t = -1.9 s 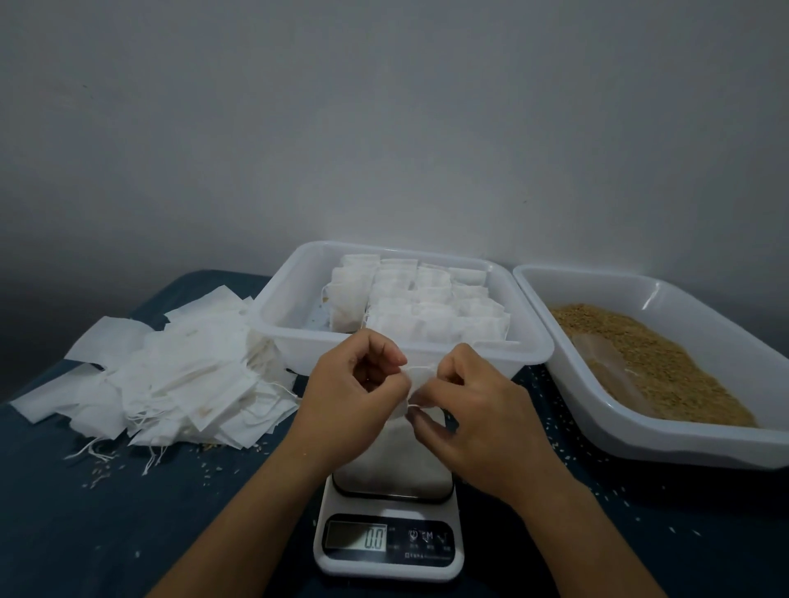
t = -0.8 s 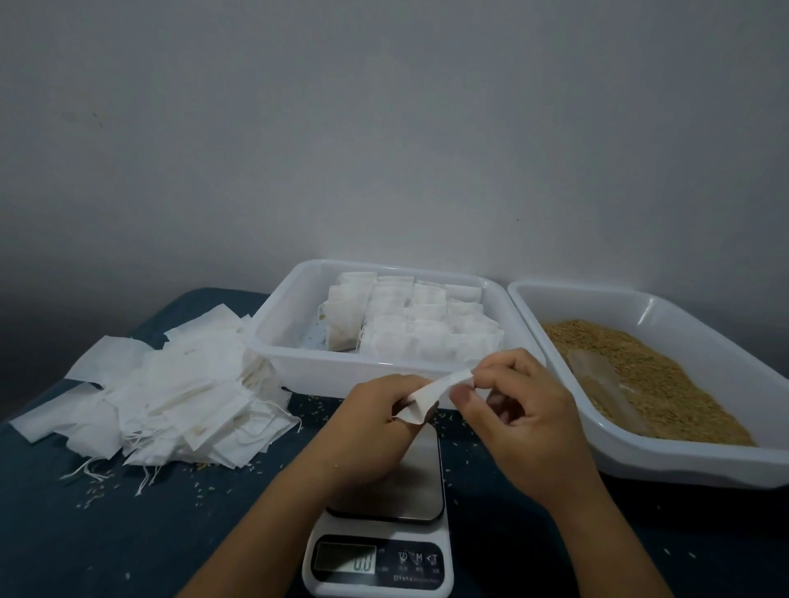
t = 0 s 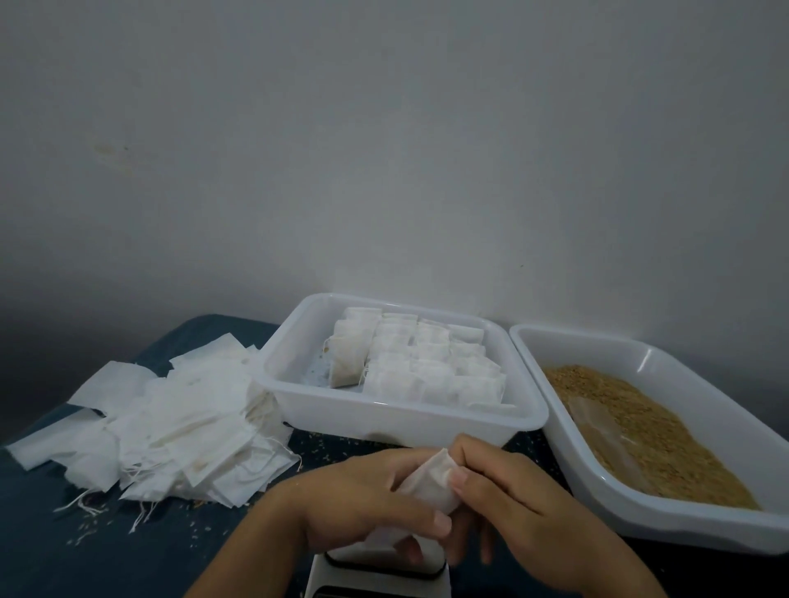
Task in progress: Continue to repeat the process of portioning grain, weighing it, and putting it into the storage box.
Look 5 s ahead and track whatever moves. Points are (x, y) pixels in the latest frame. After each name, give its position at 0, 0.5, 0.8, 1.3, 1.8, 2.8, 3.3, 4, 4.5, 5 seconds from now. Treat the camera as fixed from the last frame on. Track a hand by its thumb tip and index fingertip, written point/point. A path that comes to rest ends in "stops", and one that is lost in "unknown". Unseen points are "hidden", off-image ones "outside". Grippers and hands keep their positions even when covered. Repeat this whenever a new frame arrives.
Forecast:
white drawstring filter pouch: (422, 493) (411, 505) (429, 481) (433, 458) (428, 451) (419, 436) (398, 424) (397, 436) (405, 442) (403, 442)
clear plastic scoop: (604, 436) (604, 436) (601, 431) (597, 426) (652, 433) (587, 354) (484, 366) (471, 421) stops
left hand: (453, 516)/(481, 489) (460, 526)/(472, 515) (464, 511)/(458, 488) (462, 479)/(453, 444) (451, 471)/(444, 443) (441, 449)/(424, 439) (419, 434)/(405, 426) (422, 445)/(406, 433) (428, 453)/(416, 439) (429, 451)/(415, 439)
right hand: (446, 460)/(449, 496) (442, 472)/(423, 467) (472, 434)/(453, 405) (609, 464)/(631, 463) (702, 433)/(695, 421) (605, 384)/(611, 387) (555, 412)/(545, 381) (549, 439)/(532, 401) (551, 430)/(532, 397) (551, 424)/(532, 392)

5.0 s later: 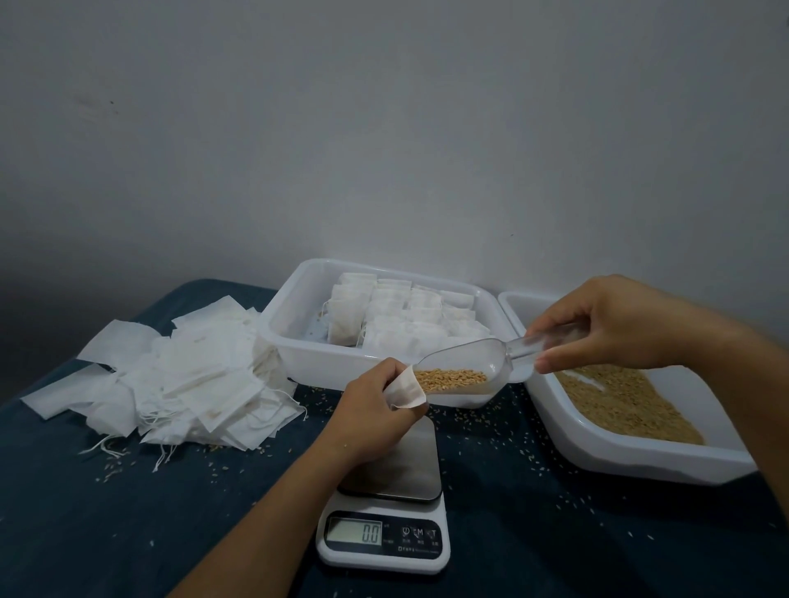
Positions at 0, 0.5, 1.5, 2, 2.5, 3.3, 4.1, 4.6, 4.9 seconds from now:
white drawstring filter pouch: (404, 391) (403, 390) (400, 373) (410, 417) (442, 397) (404, 410) (395, 433) stops
clear plastic scoop: (466, 370) (469, 371) (469, 314) (426, 303) (469, 289) (416, 318) (435, 325) stops
left hand: (428, 399)/(415, 388) (427, 398)/(415, 388) (430, 383)/(426, 379) (453, 413)/(458, 407) (443, 383)/(454, 381) (398, 378)/(401, 394) (355, 377)/(353, 370) stops
right hand: (541, 368)/(523, 343) (542, 371)/(529, 346) (500, 370)/(495, 365) (434, 386)/(439, 381) (457, 366)/(478, 377) (419, 400)/(440, 405) (440, 388)/(457, 404) stops

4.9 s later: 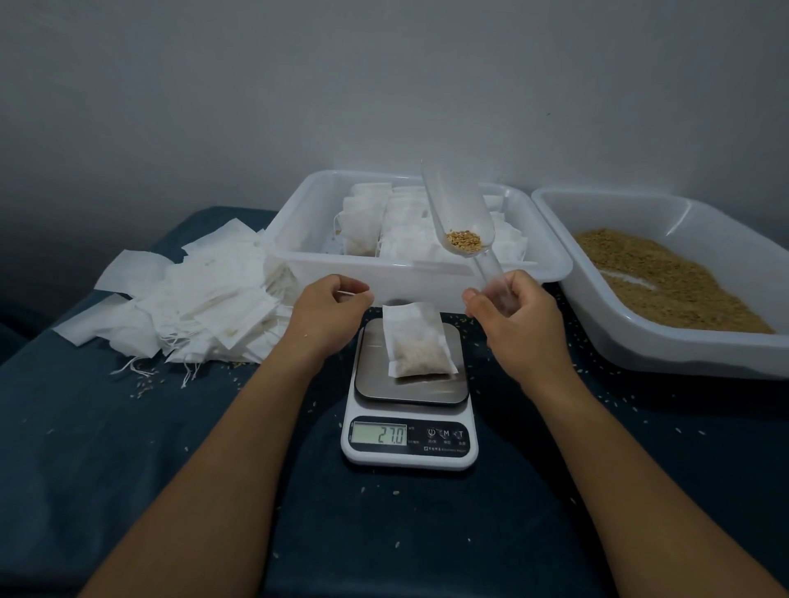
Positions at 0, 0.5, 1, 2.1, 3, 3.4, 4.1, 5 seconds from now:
white drawstring filter pouch: (417, 342) (417, 342) (418, 335) (422, 322) (546, 199) (594, 202) (593, 205) (593, 209)
clear plastic scoop: (460, 218) (532, 179) (620, 279) (627, 287) stops
left hand: (367, 289)/(366, 286) (390, 295)/(386, 292) (397, 303)/(402, 285) (409, 290)/(411, 273) (539, 217)/(535, 208) (589, 211)/(588, 199) (585, 216)/(583, 202) (587, 218)/(587, 204)
right hand: (467, 289)/(482, 302) (532, 226)/(541, 221) (633, 292)/(650, 311) (424, 298)/(428, 294) (570, 188)/(540, 204) (613, 190)/(595, 214) (648, 170)/(599, 213) (648, 175)/(617, 234)

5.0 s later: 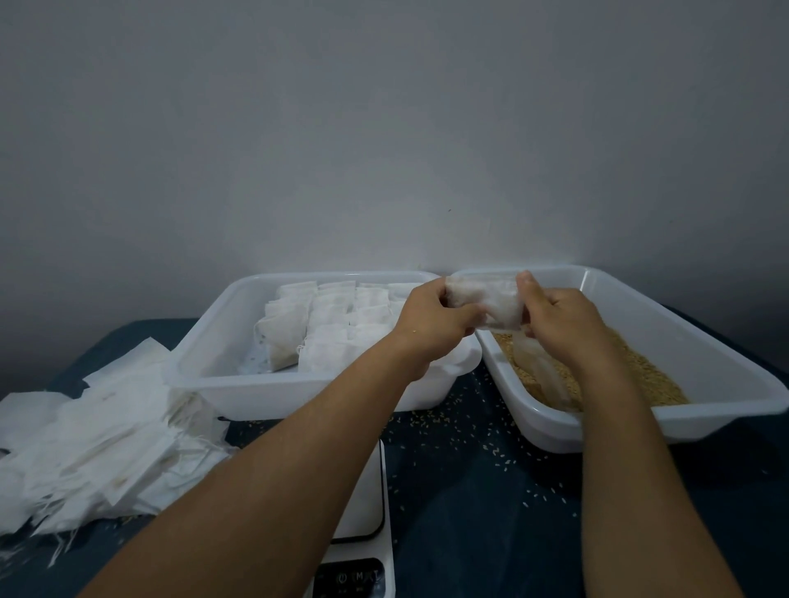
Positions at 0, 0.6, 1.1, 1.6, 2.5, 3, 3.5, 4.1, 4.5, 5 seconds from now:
white drawstring filter pouch: (485, 302) (471, 310) (387, 343) (347, 387) (338, 447) (341, 447) (341, 447) (341, 447) (342, 448) (281, 377)
left hand: (481, 311)/(477, 300) (480, 332)/(466, 309) (411, 374)/(389, 341) (334, 403)/(332, 387) (317, 451)/(314, 422) (279, 420)/(280, 409) (273, 429)/(275, 425) stops
right hand: (521, 271)/(513, 321) (485, 275)/(482, 286) (412, 293)/(408, 259) (361, 384)/(365, 396) (354, 442)/(351, 397) (386, 411)/(383, 419) (390, 419)/(386, 426) (380, 402)/(377, 412) (354, 405)/(352, 418) (286, 338)/(292, 346)

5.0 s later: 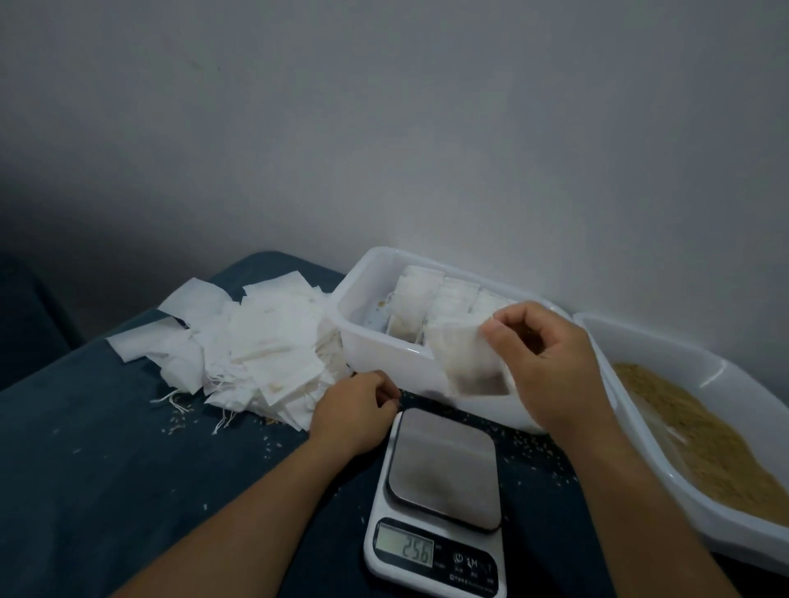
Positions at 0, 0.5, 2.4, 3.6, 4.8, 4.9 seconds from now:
white drawstring filter pouch: (467, 358) (391, 293) (413, 318) stops
white drawstring filter pouch: (285, 372) (285, 372) (419, 377) (529, 392) (520, 408) (520, 409)
left hand: (394, 398)/(397, 396) (394, 394)/(399, 390) (398, 393)/(396, 375) (504, 391)/(474, 415) (495, 401)/(492, 415) (496, 401)/(494, 416)
right hand: (490, 325)/(487, 334) (408, 271)/(407, 281) (460, 370)/(458, 388) (584, 397)/(570, 407) (562, 405)/(569, 432) (558, 404)/(572, 435)

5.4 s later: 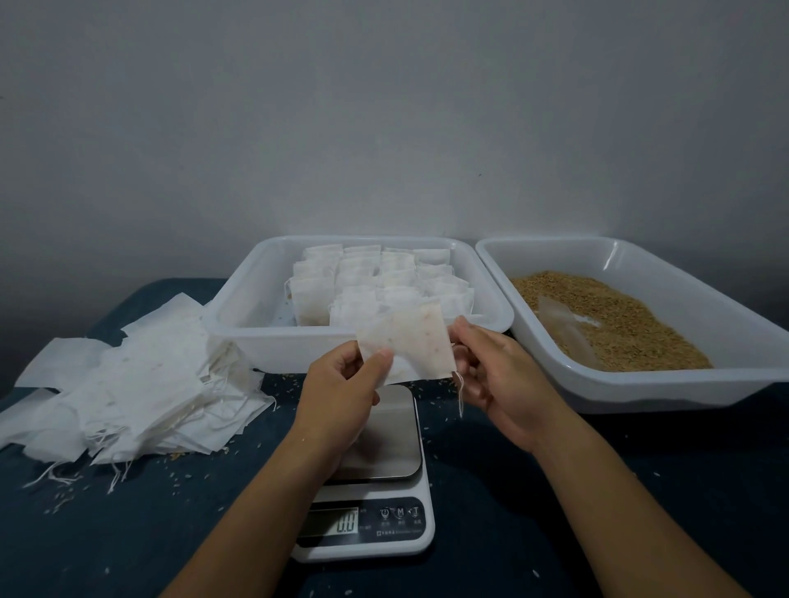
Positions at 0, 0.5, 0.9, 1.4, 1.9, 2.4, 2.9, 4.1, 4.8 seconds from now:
white drawstring filter pouch: (408, 345) (405, 348) (417, 334) (419, 346) (424, 357) (402, 355) (400, 369) (377, 410) (389, 382)
left hand: (385, 348)/(377, 375) (386, 352)/(374, 378) (372, 338)/(358, 326) (419, 364)/(421, 349) (416, 359)/(424, 360) (377, 348)/(380, 346) (391, 352)/(394, 352) (424, 439)/(446, 397) (428, 416)/(409, 392)
right hand: (454, 323)/(432, 345) (437, 330)/(441, 360) (449, 329)/(449, 342) (420, 350)/(417, 370) (420, 349)/(424, 372) (398, 369)/(422, 371) (404, 384)/(398, 373) (382, 391)/(366, 392) (544, 299)/(553, 284)

